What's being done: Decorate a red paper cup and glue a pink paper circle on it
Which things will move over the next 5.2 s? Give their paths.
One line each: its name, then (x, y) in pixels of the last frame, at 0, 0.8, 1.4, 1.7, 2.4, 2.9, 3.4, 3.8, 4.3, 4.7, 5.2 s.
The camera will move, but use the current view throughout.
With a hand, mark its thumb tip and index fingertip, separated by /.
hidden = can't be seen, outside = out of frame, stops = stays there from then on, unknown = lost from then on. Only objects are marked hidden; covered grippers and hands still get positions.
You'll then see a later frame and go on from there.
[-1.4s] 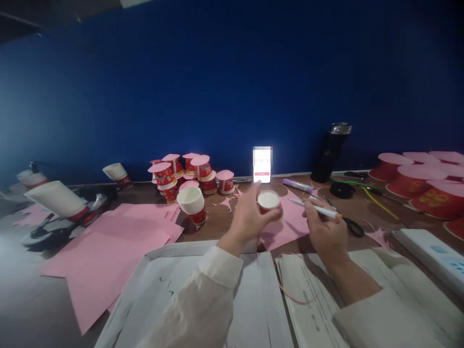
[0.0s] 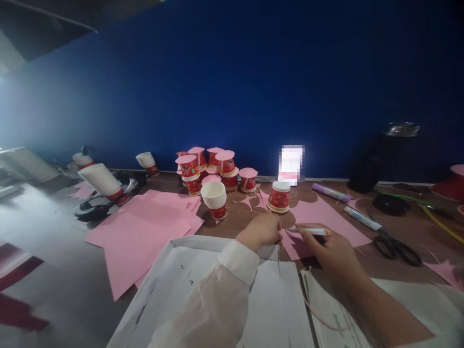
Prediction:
white marker with orange end: (310, 231) (308, 231) (310, 230) (312, 230) (329, 226) (310, 231) (311, 229) (319, 227) (314, 229) stops
right hand: (300, 227)/(295, 229) (297, 228)/(293, 230) (301, 226)/(296, 229) (304, 225)/(297, 229) (318, 220)/(313, 221) (301, 226)/(295, 228) (303, 225)/(297, 228) (308, 222)/(303, 223) (304, 225)/(299, 225) (303, 225)/(297, 228) (306, 224)/(301, 228)

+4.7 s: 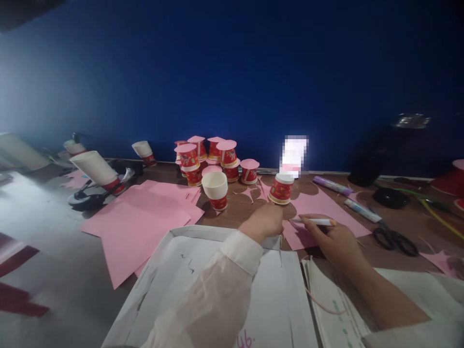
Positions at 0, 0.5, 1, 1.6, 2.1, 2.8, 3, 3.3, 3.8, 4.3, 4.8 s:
white marker with orange end: (314, 221) (316, 220) (319, 219) (345, 214) (356, 212) (355, 213) (351, 214) (332, 215) (332, 215) (333, 216) (329, 214)
orange marker cap: hidden hidden hidden hidden hidden hidden (269, 203) (271, 206) (292, 212) stops
left hand: (280, 228)/(280, 224) (280, 228)/(280, 224) (280, 229)/(281, 226) (280, 229)/(280, 225) (283, 227)/(282, 227) (261, 196)/(262, 198) (272, 206)/(270, 205) (275, 208)/(271, 209) (292, 215)/(298, 212) (292, 215)/(298, 212) (295, 216)/(299, 213)
right hand: (305, 217)/(298, 220) (308, 216)/(302, 220) (311, 215)/(307, 221) (334, 207)/(328, 206) (342, 204)/(336, 202) (343, 206)/(338, 202) (338, 206)/(331, 203) (324, 209)/(317, 213) (327, 208)/(319, 220) (324, 209)/(323, 225) (320, 208)/(319, 220)

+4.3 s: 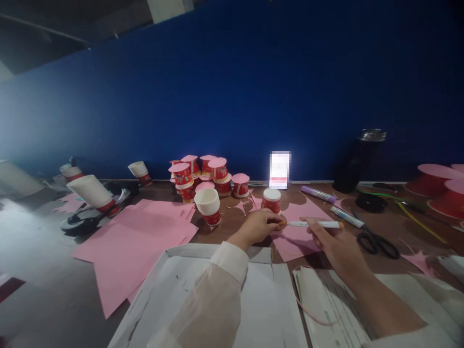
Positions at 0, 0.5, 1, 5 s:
white marker with orange end: (316, 224) (313, 223) (313, 224) (233, 206)
orange marker cap: (283, 223) (284, 224) (286, 224) (225, 210)
black-handled scissors: (373, 240) (373, 240) (373, 240) (340, 213)
left hand: (281, 226)/(287, 223) (285, 227)/(288, 224) (285, 224)/(289, 225) (309, 226)/(293, 226)
right hand: (307, 218)/(309, 234) (304, 218)/(306, 229) (303, 220)/(304, 229) (322, 224)/(323, 208)

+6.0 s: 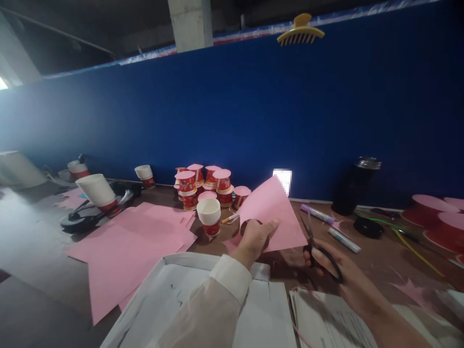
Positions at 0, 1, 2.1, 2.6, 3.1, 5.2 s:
pink paper sheet with scalloped cut edges: (272, 216) (271, 218) (273, 221) (273, 223) stops
black-handled scissors: (315, 247) (309, 250) (308, 250) (307, 251) (306, 253) (303, 255)
left hand: (281, 217)/(271, 227) (281, 221)/(271, 229) (278, 221)/(269, 230) (279, 222)/(267, 229) (283, 229)/(269, 235) (278, 231)/(263, 229)
right hand: (308, 246)/(301, 245) (299, 256)/(297, 252) (298, 258)/(295, 255) (298, 257)/(293, 254) stops

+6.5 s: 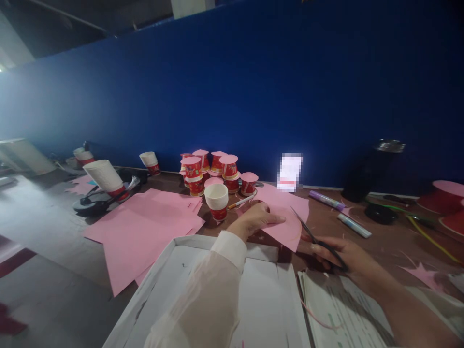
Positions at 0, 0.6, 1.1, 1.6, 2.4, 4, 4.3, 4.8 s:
pink paper sheet with scalloped cut edges: (283, 214) (283, 214) (284, 215) (287, 220) (287, 222) (286, 224) (299, 202) (302, 199)
black-handled scissors: (315, 241) (315, 242) (315, 243) (312, 243) (315, 245) (317, 243) (324, 229) (315, 232)
left hand: (290, 220)/(271, 216) (287, 222)/(269, 216) (284, 223)/(268, 217) (294, 229)/(272, 221) (293, 231)/(271, 222) (288, 218)/(280, 211) (277, 191)/(279, 197) (297, 204)/(291, 204)
right hand: (306, 245)/(306, 255) (304, 249)/(302, 253) (304, 251)/(300, 251) (305, 249)/(305, 258) (307, 252)/(306, 259) (309, 248)/(300, 243) (317, 232)/(308, 226) (303, 234)/(302, 225)

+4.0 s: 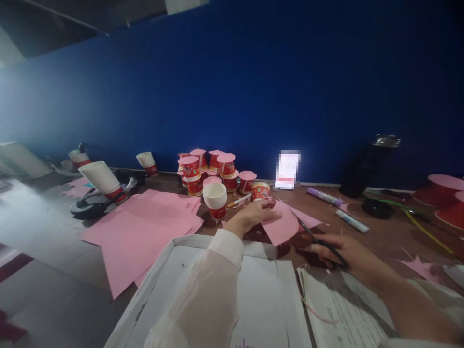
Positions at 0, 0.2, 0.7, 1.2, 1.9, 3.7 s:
pink paper sheet with scalloped cut edges: (285, 221) (297, 199) (300, 196) (295, 203) (295, 203) hidden
black-handled scissors: (315, 240) (322, 225) (314, 228) (314, 228) (314, 227) (318, 228)
left hand: (286, 215)/(278, 208) (275, 189)/(277, 195) (295, 201)/(289, 201) (296, 211)/(289, 214) (296, 211)/(289, 213) unknown
right hand: (308, 245)/(299, 239) (315, 228)/(307, 223) (301, 231)/(300, 222) unknown

